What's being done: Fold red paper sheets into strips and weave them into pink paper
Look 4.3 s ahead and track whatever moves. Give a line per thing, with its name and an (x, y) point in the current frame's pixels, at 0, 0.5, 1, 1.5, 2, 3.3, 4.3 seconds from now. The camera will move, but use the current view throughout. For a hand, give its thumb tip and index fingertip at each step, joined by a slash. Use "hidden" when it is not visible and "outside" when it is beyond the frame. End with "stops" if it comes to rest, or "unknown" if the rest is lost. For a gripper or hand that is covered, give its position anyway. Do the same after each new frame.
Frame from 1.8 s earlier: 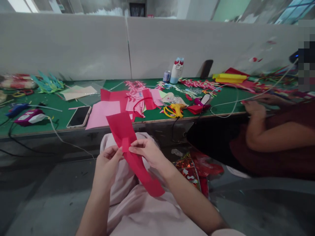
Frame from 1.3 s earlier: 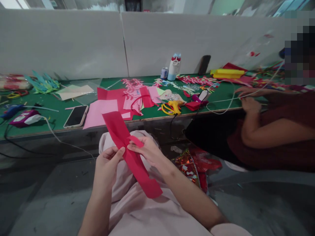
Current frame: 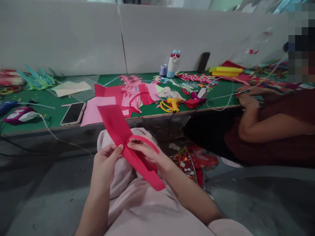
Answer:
red paper sheet: (127, 146) (127, 144) (124, 138) (122, 136) (125, 137) (123, 134) (120, 133)
narrow red paper strip: (144, 140) (129, 150) (136, 148) (135, 152) (132, 155) stops

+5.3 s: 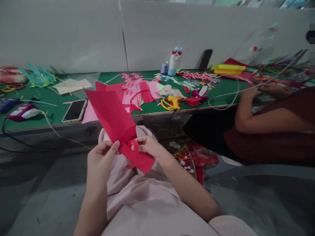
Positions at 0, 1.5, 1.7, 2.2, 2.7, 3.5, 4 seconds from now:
red paper sheet: (119, 128) (121, 133) (121, 133) stops
narrow red paper strip: (136, 151) (128, 154) (126, 152) (122, 153) (120, 154) (120, 158) (123, 159)
left hand: (119, 142)/(117, 146) (119, 141)/(118, 145) (125, 147)/(121, 150) (127, 147)/(124, 148) (124, 146)/(120, 149) stops
right hand: (131, 148)/(131, 145) (131, 150)/(132, 145) (129, 150)/(130, 144) (128, 149)/(129, 145) (127, 148)/(128, 145) (126, 151)/(127, 146) (126, 151)/(126, 147)

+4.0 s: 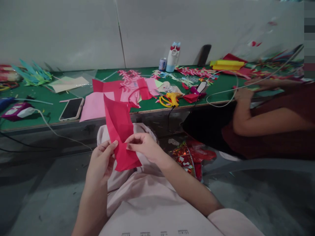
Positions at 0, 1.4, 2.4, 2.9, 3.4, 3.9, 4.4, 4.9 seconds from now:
red paper sheet: (121, 132) (134, 135) (132, 135) (128, 119) (129, 119) (106, 94) (105, 97) (107, 99)
narrow red paper strip: (122, 156) (129, 154) (146, 143) (155, 133) (141, 122) (123, 104) (117, 111) (120, 113)
left hand: (120, 142)/(117, 145) (134, 153)/(125, 140) (130, 147)/(120, 140) (129, 140)/(123, 135) (123, 121)/(123, 120) (96, 101)/(93, 100) (106, 107)/(108, 102) (109, 106)/(104, 100)
right hand: (124, 148)/(125, 144) (129, 147)/(133, 143) (135, 134)/(138, 135) (142, 120)/(142, 122) (132, 110)/(135, 112) (117, 98)/(117, 98) (115, 100)/(113, 100) (115, 101)/(114, 101)

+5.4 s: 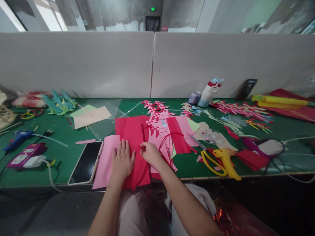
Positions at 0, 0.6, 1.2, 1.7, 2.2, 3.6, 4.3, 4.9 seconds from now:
narrow red paper strip: (143, 172) (138, 164) (148, 159) (153, 158) (158, 154) (142, 154) (152, 148) (153, 148)
left hand: (132, 152)/(127, 142) (134, 147)/(135, 148) (156, 148)/(155, 154) (157, 153)/(159, 156) (159, 160)/(156, 162) (135, 141)/(134, 142) (152, 150)/(149, 153) (152, 151)/(150, 152)
right hand: (140, 149)/(139, 148) (144, 147)/(140, 146) (150, 144)/(151, 144) (157, 140)/(159, 140) (170, 129)/(171, 128) (159, 179)/(158, 174) (158, 141)/(158, 144) (159, 138)/(159, 143)

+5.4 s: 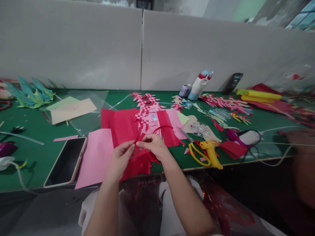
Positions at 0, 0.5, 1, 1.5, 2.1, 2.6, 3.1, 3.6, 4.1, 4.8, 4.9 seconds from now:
narrow red paper strip: (136, 142) (138, 144) (140, 141) (142, 139) (142, 138) (142, 139) (142, 140) (144, 140) (131, 139) (153, 143) (152, 145)
left hand: (137, 144)/(137, 142) (139, 143)/(141, 144) (141, 146)/(137, 146) (139, 145)/(134, 146) (136, 146)/(132, 146) (136, 147)/(132, 147) (136, 148)/(133, 149) (137, 148)/(133, 151) (129, 145)/(124, 145) (147, 143)/(146, 151) (150, 143)/(150, 154)
right hand: (136, 143)/(140, 145) (137, 142)/(143, 139) (144, 133)/(149, 136) (147, 130)/(149, 134) (150, 128)/(152, 133) (150, 128)/(151, 133) (150, 129)/(152, 134) (154, 130)/(156, 135) (154, 142)/(159, 143) (157, 146)/(157, 145) (157, 148)/(156, 143)

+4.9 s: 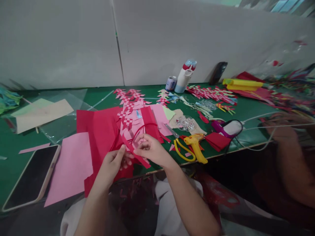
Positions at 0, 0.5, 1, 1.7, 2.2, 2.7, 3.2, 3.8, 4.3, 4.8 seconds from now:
narrow red paper strip: (130, 147) (124, 168) (123, 155) (124, 151) (125, 156) (127, 158) (130, 150) (133, 143) stops
left hand: (127, 146)/(130, 157) (118, 142)/(122, 144) (113, 141)/(120, 141) (121, 146)/(128, 146) (126, 151)/(136, 157) (124, 149)/(142, 161) (138, 158)/(138, 160) (124, 148)/(125, 152) (121, 150)/(124, 154) (126, 152)/(125, 152)
right hand: (134, 151)/(135, 145) (131, 173)/(127, 174) (132, 170)/(128, 165) (123, 149)/(126, 154) (126, 147)/(127, 147) (128, 148)/(132, 146) (131, 140)/(135, 134) (142, 131)/(146, 127) stops

